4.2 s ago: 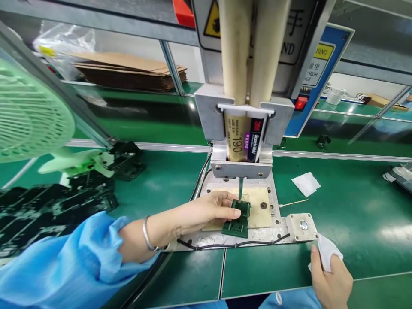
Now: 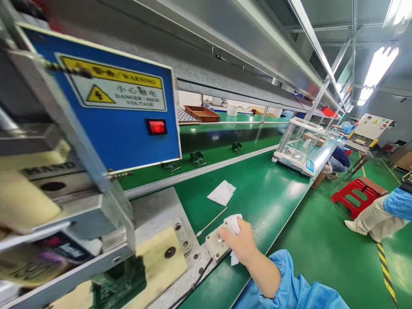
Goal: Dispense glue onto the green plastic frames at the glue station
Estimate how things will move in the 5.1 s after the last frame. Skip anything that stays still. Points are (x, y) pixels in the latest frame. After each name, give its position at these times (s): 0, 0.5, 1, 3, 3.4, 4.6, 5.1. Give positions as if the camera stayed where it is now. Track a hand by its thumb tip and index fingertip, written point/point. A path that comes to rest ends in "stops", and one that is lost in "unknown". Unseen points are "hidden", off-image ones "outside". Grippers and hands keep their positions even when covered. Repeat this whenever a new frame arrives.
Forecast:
white wiping cloth: (233, 230) (234, 231) (242, 231) (240, 294) outside hidden hidden
green plastic frame: (120, 283) (120, 283) (120, 283) outside outside (35, 215) (35, 215)
right hand: (221, 231)/(226, 232) (221, 230)/(226, 232) (229, 232)/(237, 231) (233, 308)/(237, 307) outside unknown

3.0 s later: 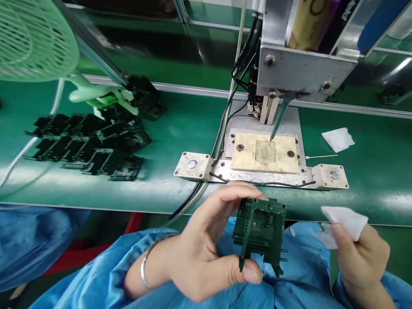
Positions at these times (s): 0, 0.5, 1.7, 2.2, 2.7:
white wiping cloth: (343, 223) (278, 257) hidden hidden (341, 197)
green plastic frame: (261, 233) (277, 236) (227, 76) stops
green plastic frame: (151, 105) (151, 105) (151, 105) (161, 106) (195, 124)
left hand: (264, 273)/(261, 194) (287, 279)/(264, 215) (212, 69)/(202, 58) (166, 109)/(159, 94) (198, 125)/(195, 110)
right hand: (332, 225)/(331, 228) (276, 259)/(277, 268) unknown

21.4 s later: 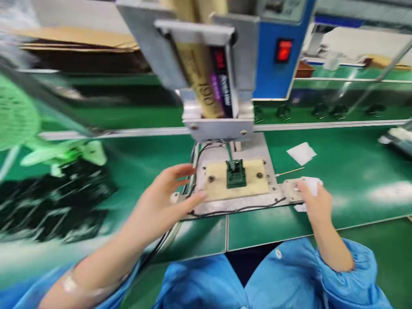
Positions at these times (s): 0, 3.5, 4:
green plastic frame: (86, 223) (86, 223) (67, 226)

